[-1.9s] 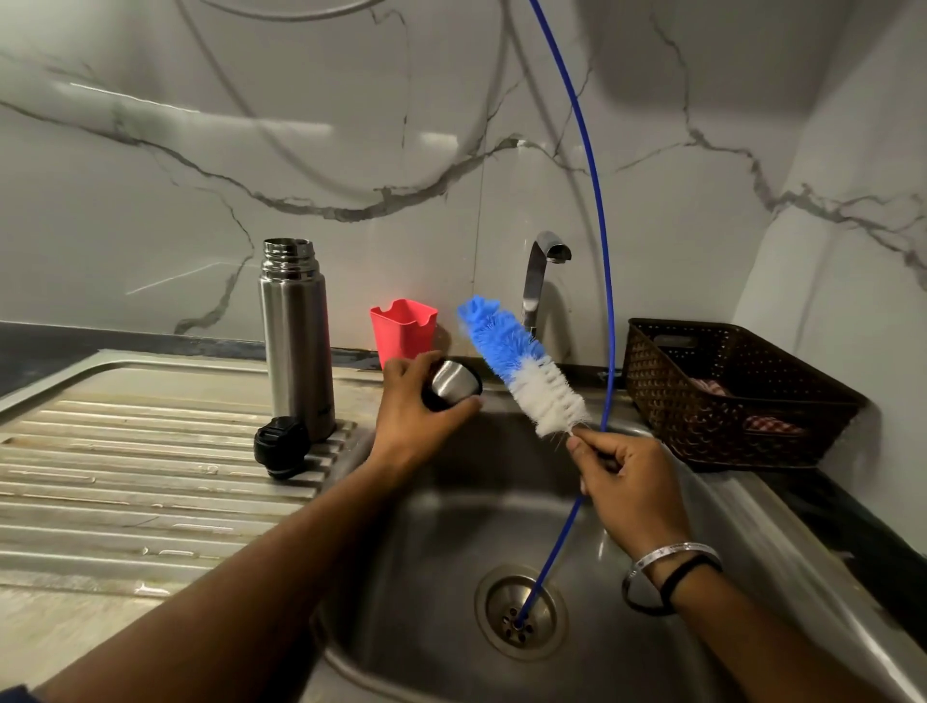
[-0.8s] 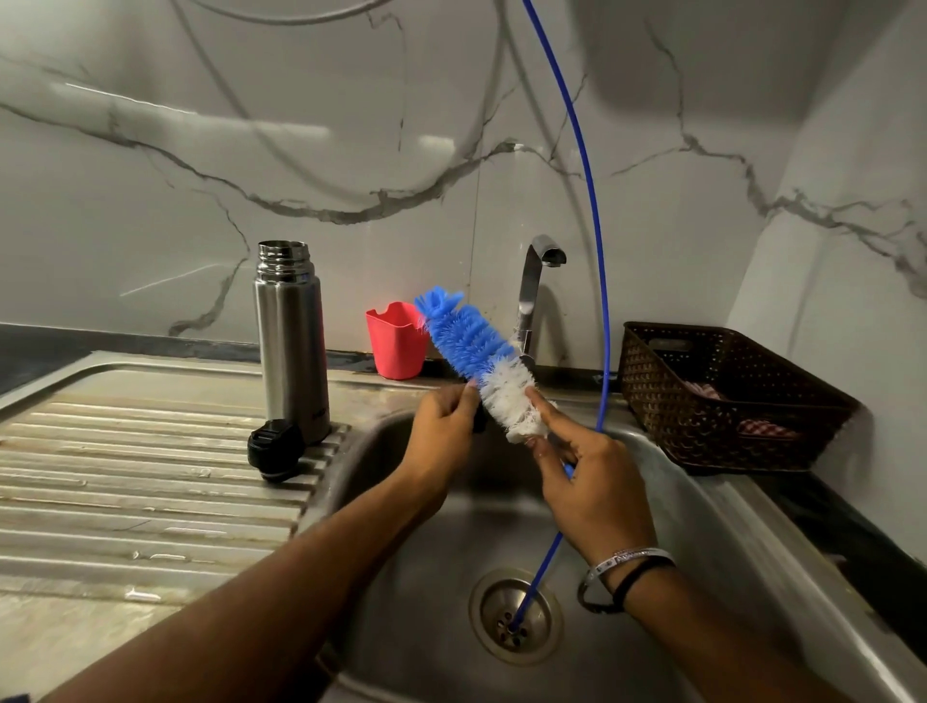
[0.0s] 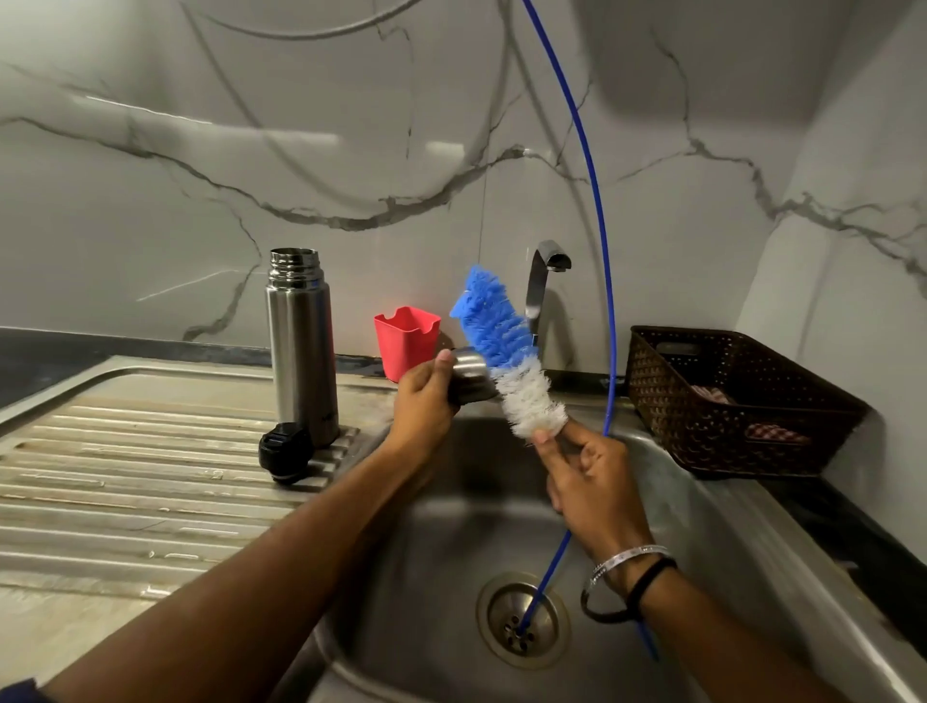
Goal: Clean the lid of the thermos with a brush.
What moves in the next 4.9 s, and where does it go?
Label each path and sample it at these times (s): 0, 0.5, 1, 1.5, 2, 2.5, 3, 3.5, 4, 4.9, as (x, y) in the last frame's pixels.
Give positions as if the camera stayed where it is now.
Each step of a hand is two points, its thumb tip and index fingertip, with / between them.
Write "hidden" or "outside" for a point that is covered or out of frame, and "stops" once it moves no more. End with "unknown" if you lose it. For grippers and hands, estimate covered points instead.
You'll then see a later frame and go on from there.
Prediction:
blue and white bottle brush: (523, 390) (511, 393) (509, 396) (540, 369) (518, 386) (519, 382) (532, 382) (525, 386) (540, 372) (433, 252)
steel thermos cup lid: (468, 377) (456, 381) (456, 372) (493, 359) (490, 377) (487, 396) (483, 393) (489, 385) (452, 388) (451, 440)
left hand: (445, 355)/(468, 362) (440, 357)/(451, 359) (439, 353)/(459, 350) (447, 344)/(487, 346) (396, 335)/(480, 352) (392, 347)/(483, 367) (385, 351)/(485, 366) (409, 341)/(495, 357) (424, 370)/(447, 369) (418, 392)/(454, 419)
right hand: (535, 432)/(528, 408) (528, 430)/(517, 412) (528, 432)/(508, 425) (557, 424)/(569, 368) (556, 434)/(543, 373) (557, 432)/(541, 367) (542, 423)/(529, 411) (535, 433)/(544, 384) (572, 413)/(571, 363) (430, 205)/(425, 200)

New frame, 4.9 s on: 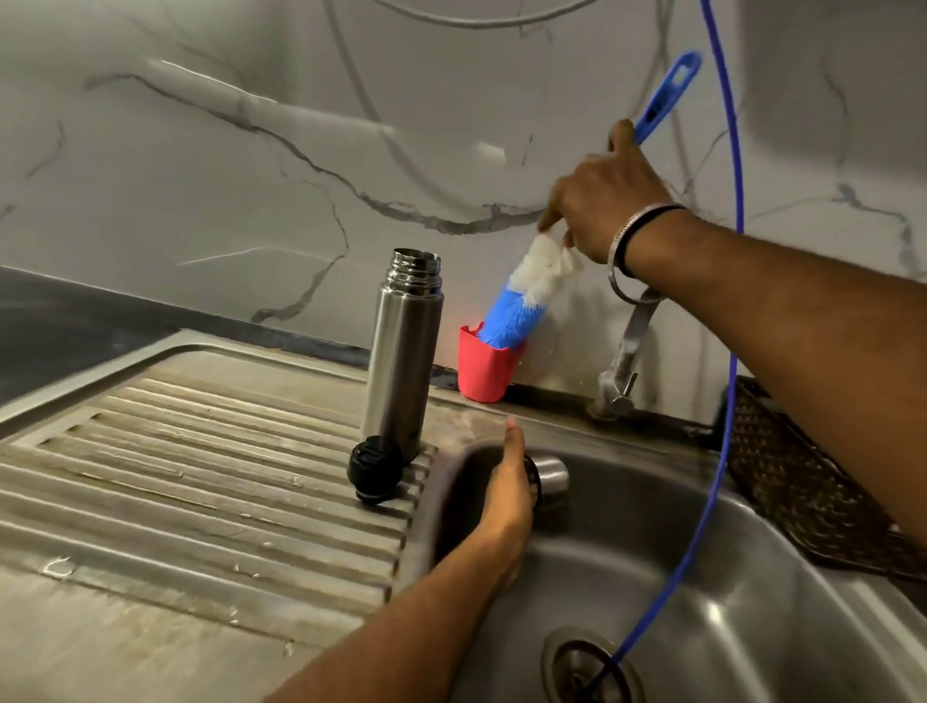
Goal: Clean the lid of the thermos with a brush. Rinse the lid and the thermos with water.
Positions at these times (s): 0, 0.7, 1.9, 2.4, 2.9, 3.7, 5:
blue and white bottle brush: (542, 270) (510, 300) stops
steel thermos cup lid: (545, 478) (553, 469) (574, 502) (605, 478) (640, 450) (637, 459) (627, 461)
left hand: (516, 421)/(545, 454) (560, 459)/(558, 484) (567, 465)/(583, 487) (596, 485)/(611, 480) (647, 474)/(669, 471) (623, 450)/(638, 451) (602, 451)/(620, 475)
right hand: (560, 222)/(552, 215) (542, 259)/(506, 250) (611, 401)/(614, 386) (629, 440)/(608, 462) (655, 428)/(630, 435) (659, 426)/(628, 439) (662, 456)/(640, 459)

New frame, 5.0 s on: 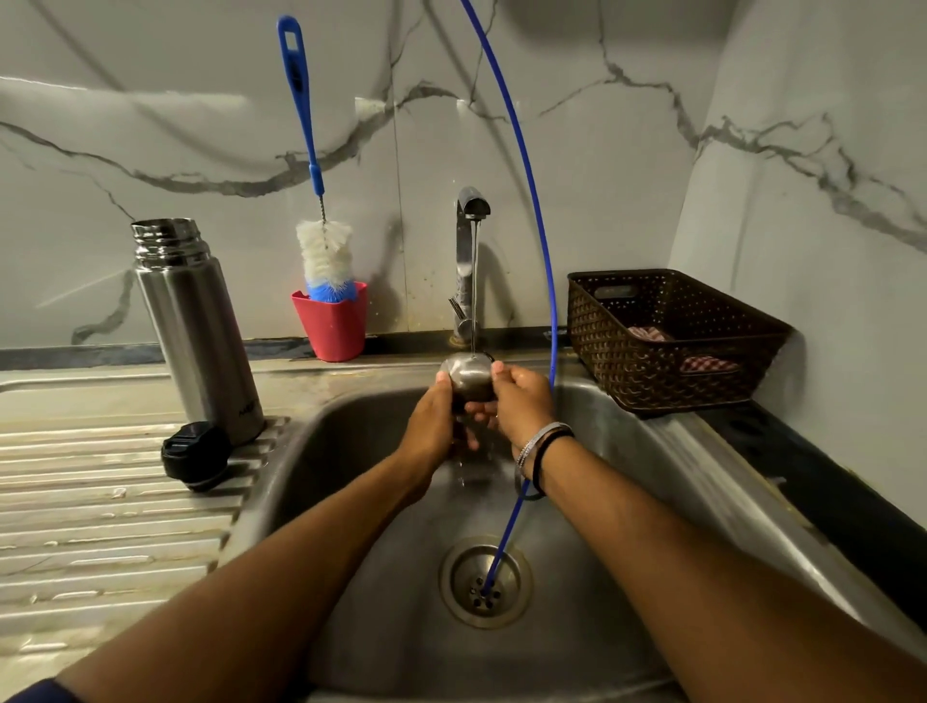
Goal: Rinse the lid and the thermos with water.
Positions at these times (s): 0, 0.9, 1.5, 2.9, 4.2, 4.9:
steel thermos cup lid: (471, 377) (477, 398) (456, 431) (441, 390) (494, 377) (471, 370)
left hand: (443, 374)/(472, 392) (448, 402)/(491, 427) (426, 397)/(475, 435) (419, 382)/(453, 417) (472, 363)/(495, 382) (476, 365)/(471, 336)
right hand: (498, 363)/(483, 372) (478, 412)/(469, 401) (466, 441)/(456, 437) (442, 404)/(437, 412) (509, 363)/(487, 375) (481, 350)/(463, 365)

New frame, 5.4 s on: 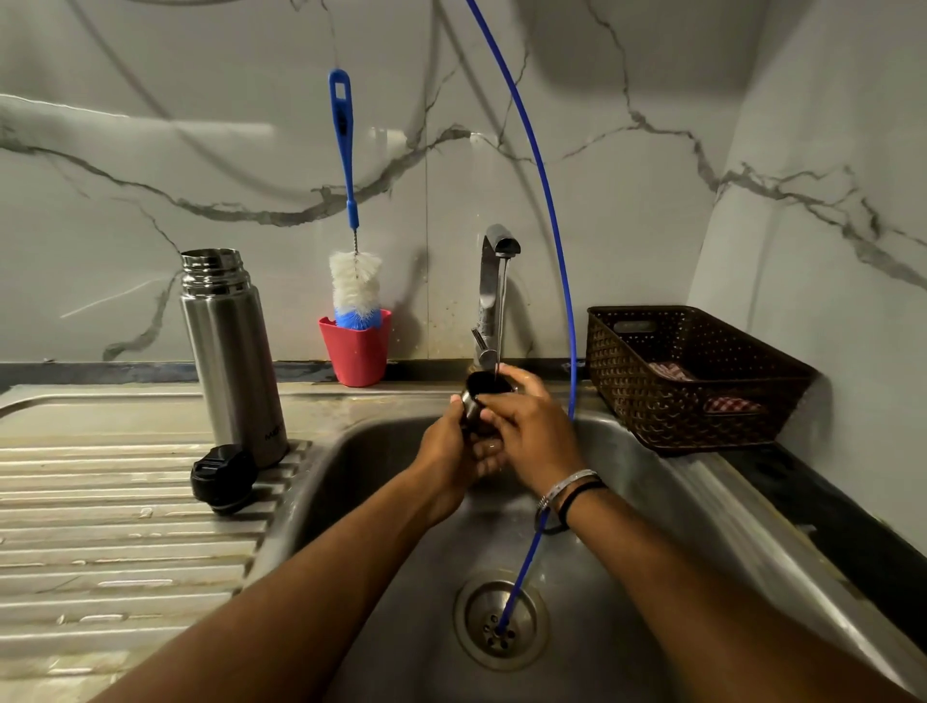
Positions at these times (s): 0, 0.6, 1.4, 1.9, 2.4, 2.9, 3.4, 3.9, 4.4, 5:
steel thermos cup lid: (485, 396) (487, 404) (496, 417) (494, 437) (423, 548) (423, 476) (420, 539) (229, 567) (155, 596) (155, 596)
black thermos stopper: (225, 478) (225, 478) (225, 478) (225, 478) (225, 478) (225, 478) (225, 478) (225, 478) (225, 478) (294, 449)
left hand: (458, 397)/(495, 408) (446, 416)/(477, 429) (503, 437)/(480, 393) (502, 454)/(478, 413) (436, 585)/(413, 544) (430, 508)/(411, 477) (429, 572)/(416, 514) (238, 607)/(252, 512) (206, 495)/(187, 439) (311, 454)/(288, 405)
right hand: (488, 412)/(476, 399) (511, 431)/(493, 414) (528, 433)/(519, 425) (503, 431)/(508, 412) (413, 552)/(448, 545) (404, 485)/(433, 480) (396, 501)/(433, 524) (422, 499)/(448, 511) (428, 520)/(451, 526) (438, 496)/(447, 508)

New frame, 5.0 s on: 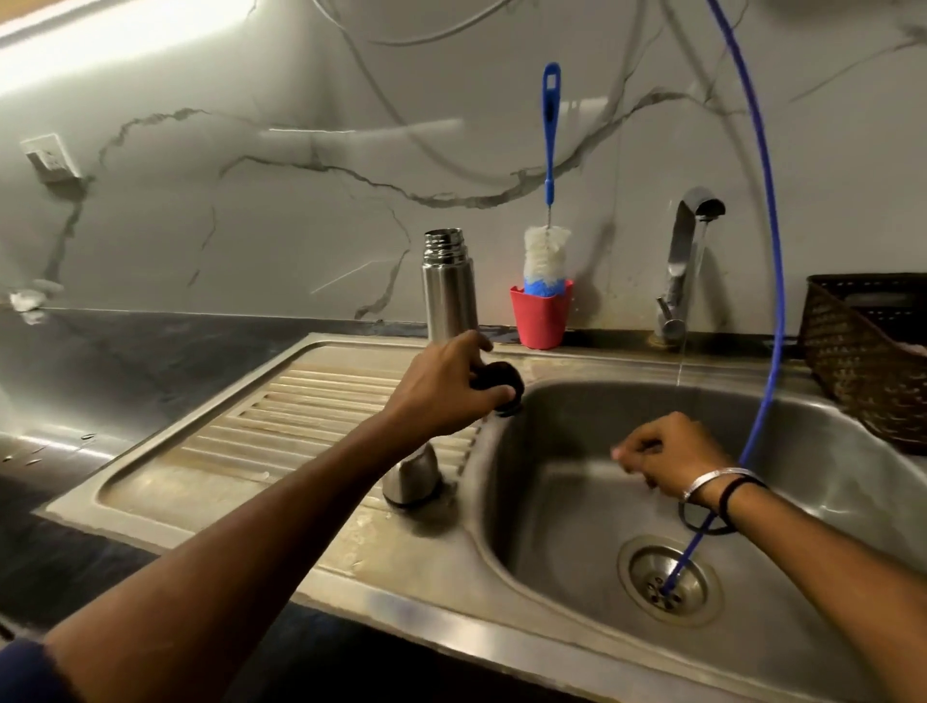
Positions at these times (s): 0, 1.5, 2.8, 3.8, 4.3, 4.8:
black thermos stopper: (498, 387) (664, 397) (657, 405) (682, 392) (671, 400) (691, 385)
left hand: (512, 392)/(494, 353) (638, 378)/(684, 399) (620, 381)/(658, 401) (675, 374)/(682, 390) (647, 362)/(672, 404) (695, 381)/(714, 381)
right hand: (614, 450)/(622, 463) (671, 379)/(677, 361) (661, 415)/(657, 373) (699, 359)/(688, 383) (686, 372)/(675, 392) (715, 364)/(695, 382)

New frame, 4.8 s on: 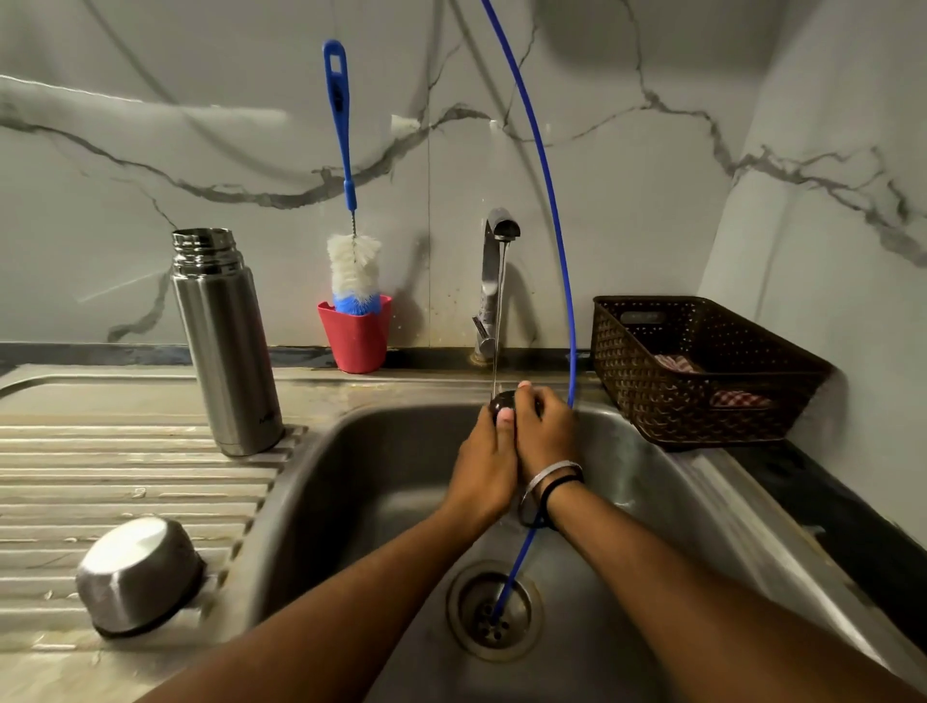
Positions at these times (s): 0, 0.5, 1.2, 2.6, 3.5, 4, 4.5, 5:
black thermos stopper: (504, 406) (506, 416) (506, 401) (477, 429) (497, 406) (487, 432) (489, 455) (488, 448)
left hand: (506, 403)/(524, 400) (494, 392)/(522, 391) (508, 408)/(508, 387) (459, 405)/(491, 436) (494, 400)/(504, 385) (450, 391)/(498, 423) (448, 395)/(487, 432) (451, 402)/(493, 442)
right hand: (524, 382)/(509, 401) (521, 400)/(497, 415) (529, 377)/(507, 404) (484, 380)/(488, 416) (505, 376)/(503, 395) (474, 443)/(482, 414) (480, 462)/(493, 446) (483, 459)/(498, 442)

